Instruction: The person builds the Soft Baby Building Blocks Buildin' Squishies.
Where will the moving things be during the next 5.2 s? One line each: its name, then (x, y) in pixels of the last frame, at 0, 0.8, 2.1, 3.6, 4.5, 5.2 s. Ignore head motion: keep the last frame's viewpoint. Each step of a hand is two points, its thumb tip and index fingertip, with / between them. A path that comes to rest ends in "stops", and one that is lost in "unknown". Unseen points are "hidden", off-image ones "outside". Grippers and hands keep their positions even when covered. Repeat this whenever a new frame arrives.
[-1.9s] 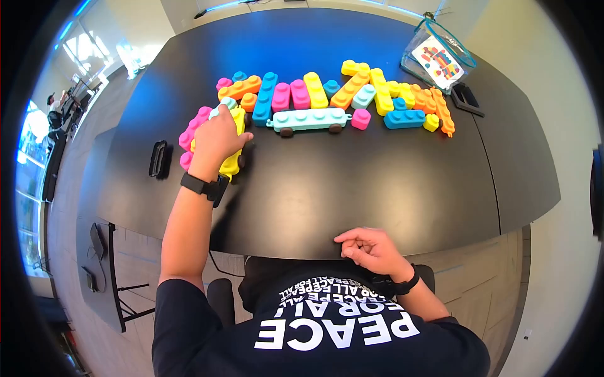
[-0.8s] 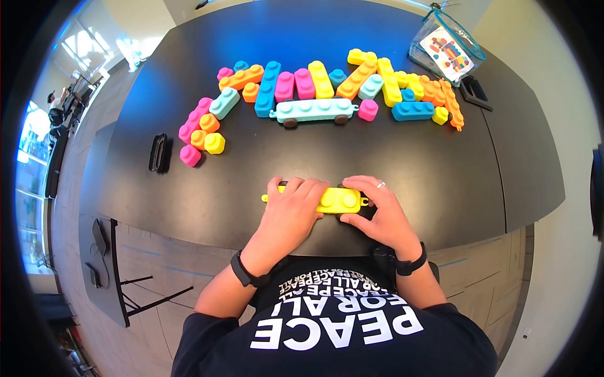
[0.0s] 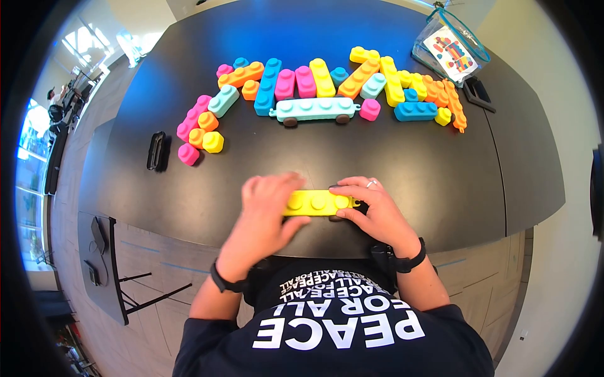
yellow wheeled base: (310, 203) (307, 203) (308, 202) (315, 206) (314, 210) (322, 214)
pink single-stud block: (188, 154) (187, 156) (272, 202) (275, 205) (281, 200) (293, 203)
pink three-stud block: (192, 118) (192, 118) (192, 118) (315, 182) (327, 195) (334, 200)
left hand: (301, 218)/(304, 181) (185, 160)/(178, 146) (270, 215)/(271, 192) (269, 200)/(279, 177) (289, 215)/(295, 179) (297, 214)/(305, 183)
right hand: (340, 214)/(332, 191) (343, 213)/(333, 190) (344, 212)/(334, 189) (354, 220)/(365, 162) (345, 204)/(342, 184) (349, 211)/(349, 190)

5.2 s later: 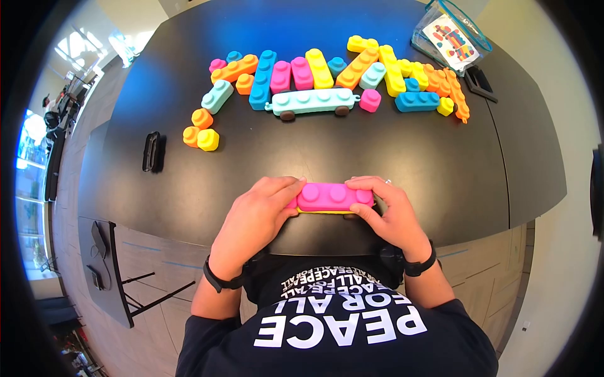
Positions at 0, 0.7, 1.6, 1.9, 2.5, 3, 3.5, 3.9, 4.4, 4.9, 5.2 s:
pink single-stud block: (293, 202) (297, 202) (285, 198) (283, 198) (281, 199) (279, 200) (282, 200) (283, 202) (289, 206) stops
yellow single-stud block: (208, 139) (208, 139) (208, 139) (210, 140) (286, 194) (304, 195) stops
pale blue two-stud block: (372, 75) (372, 75) (372, 75) (372, 75) (372, 75) (372, 75) (372, 75) (372, 75) (372, 75) (368, 82) (392, 59)
left hand: (298, 213)/(304, 181) (301, 212)/(309, 182) (199, 155)/(202, 126) (204, 146)/(202, 128) (283, 207)/(290, 173) (304, 210)/(309, 178) (308, 209)/(314, 179) (312, 218)/(312, 183) stops
right hand: (351, 208)/(350, 186) (355, 209)/(347, 185) (352, 208)/(344, 183) (352, 209)/(342, 184) (347, 211)/(339, 184) (345, 214)/(339, 184) (343, 219)/(339, 184) (340, 216)/(338, 185) (379, 133)/(381, 99) (364, 80)/(362, 72) (384, 76)/(395, 68)

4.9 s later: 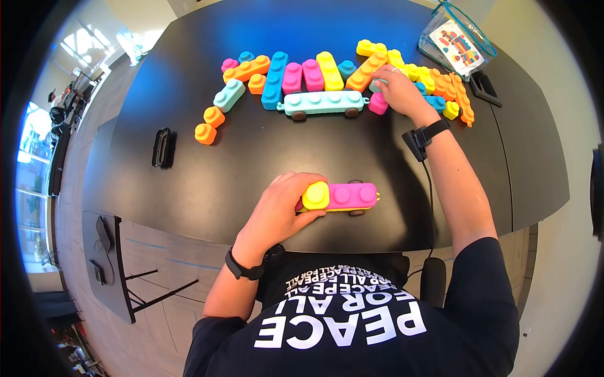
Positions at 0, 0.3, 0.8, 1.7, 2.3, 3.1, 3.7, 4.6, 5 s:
pink three-stud block: (342, 196) (343, 195) (337, 199) (334, 208) (342, 208) (343, 210) hidden hidden hidden
yellow single-stud block: (315, 195) (317, 194) (320, 193) (323, 193) (325, 196) (342, 200) stops
pale blue two-stud block: (377, 85) (401, 63) (371, 182) (358, 193) (362, 194) (373, 199) stops
orange single-stud block: (205, 134) (205, 134) (205, 134) (205, 134) (205, 134) (204, 127) (320, 197) (346, 193) (351, 194)
orange single-stud block: (214, 117) (214, 117) (214, 117) (214, 117) (214, 117) (213, 115) (346, 181) (378, 188) (381, 191)
left hand: (321, 213)/(323, 182) (322, 212)/(323, 182) (326, 214)/(325, 182) (325, 214)/(325, 185) (328, 224)/(325, 178) (217, 123)/(205, 109) (328, 200)/(343, 159) (349, 213)/(359, 170) (355, 213)/(366, 175)
right hand: (373, 84)/(371, 76) (393, 79)/(404, 72) (370, 204)/(368, 168) (342, 210)/(341, 179) (344, 217)/(348, 169) (366, 216)/(379, 169) (352, 235)/(362, 178) (373, 204)/(375, 171) (374, 203)/(375, 173)

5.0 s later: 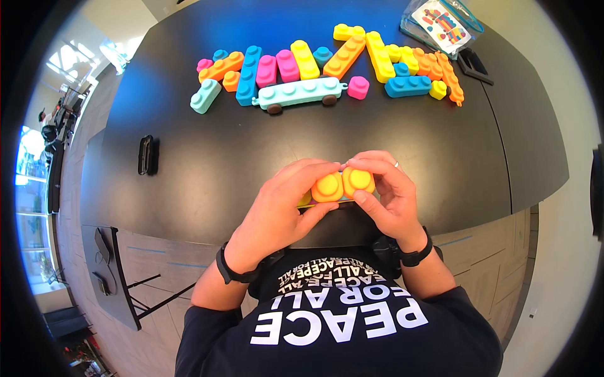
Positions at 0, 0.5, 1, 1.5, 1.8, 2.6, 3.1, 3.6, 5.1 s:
yellow wheeled base: hidden hidden hidden (288, 210) (265, 211) (259, 207) (261, 197) (255, 200) (245, 181)
pink three-stud block: hidden hidden hidden hidden (266, 208) (280, 193) (281, 182) (270, 192) hidden
yellow single-stud block: (305, 199) (300, 196) (290, 196) (244, 203) (223, 203) hidden hidden hidden hidden
pale blue two-stud block: (343, 199) (338, 200) (332, 200) (287, 205) (266, 205) (275, 193) (276, 181) (269, 185) (242, 167)
orange single-stud block: (327, 187) (324, 187) (314, 186) (268, 192) (246, 194) (228, 194) (228, 180) (228, 184) hidden
orange single-stud block: (359, 181) (355, 182) (347, 184) (300, 188) (277, 190) (255, 188) (255, 173) (252, 178) (234, 168)
pale blue wheeled base: (300, 91) (300, 91) (300, 91) (300, 91) (300, 91) (338, 165) (334, 182) (329, 181) (303, 164)
left hand: (333, 206)/(339, 165) (332, 206)/(334, 167) (323, 207)/(325, 167) (281, 212)/(276, 171) (259, 215)/(246, 166) (244, 211)/(244, 171) (244, 197)/(244, 159) (237, 199)/(241, 164) (242, 170)/(241, 142)
right hand: (352, 195)/(350, 162) (349, 197)/(348, 167) (340, 199)/(339, 166) (325, 163)/(324, 119) (326, 113)/(316, 78) (357, 178)/(355, 152) (354, 197)/(348, 168) (351, 196)/(343, 166) (349, 170)/(333, 148)

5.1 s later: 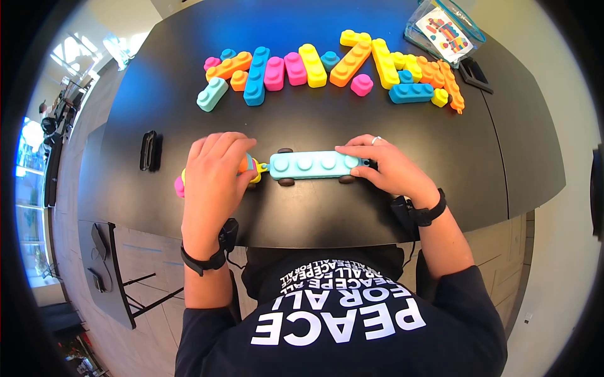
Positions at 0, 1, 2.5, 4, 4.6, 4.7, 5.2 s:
yellow wheeled base: (253, 179) (220, 192) stops
pale blue two-stud block: (251, 165) (237, 180) stops
pale blue wheeled base: (314, 164) (321, 178) stops
orange four-stud block: (350, 63) (345, 68) (318, 161) (318, 163) (321, 171) stops
yellow three-stud block: (312, 65) (312, 65) (312, 65) (312, 65) (312, 65) (311, 66) (338, 78)
left hand: (250, 169)/(252, 140) (308, 214)/(302, 180) (294, 207)/(283, 163) (296, 209)/(288, 171) (294, 222)/(287, 178) (293, 221)/(285, 178) (293, 216)/(285, 176)
right hand: (354, 173)/(339, 150) (338, 81)/(342, 65) (360, 164)/(349, 156) (356, 178)/(346, 163) (320, 96)/(310, 73) (319, 92)/(310, 73) (363, 88)/(358, 79)

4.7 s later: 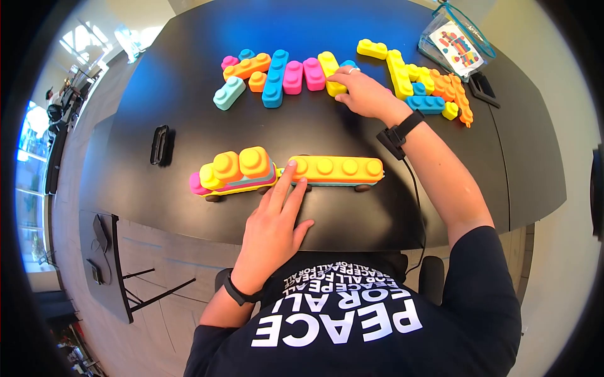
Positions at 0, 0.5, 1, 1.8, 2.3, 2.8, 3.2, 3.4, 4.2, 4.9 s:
yellow three-stud block: (331, 74) (360, 88) (354, 157) (353, 163) stops
teal single-stud block: (348, 64) (348, 64) (348, 64) (348, 64) (348, 64) (348, 64) (348, 64) (348, 64) (354, 107) (299, 165)
left hand: (308, 224)/(303, 182) (308, 219)/(304, 180) (309, 216)/(305, 176) (320, 205)/(328, 163) (320, 204)/(326, 165) (320, 206)/(326, 165) (321, 208)/(326, 166) (321, 210)/(327, 166) (318, 196)/(318, 146) (290, 175)/(299, 150)
right hand: (336, 99)/(328, 80) (382, 98)/(377, 89) (392, 166)/(383, 155) (371, 183)/(368, 157) (370, 182)/(368, 160) (370, 183)/(367, 161) (380, 165)/(375, 129) (374, 105)/(366, 79) (366, 114)/(367, 98) (372, 175)/(369, 163)

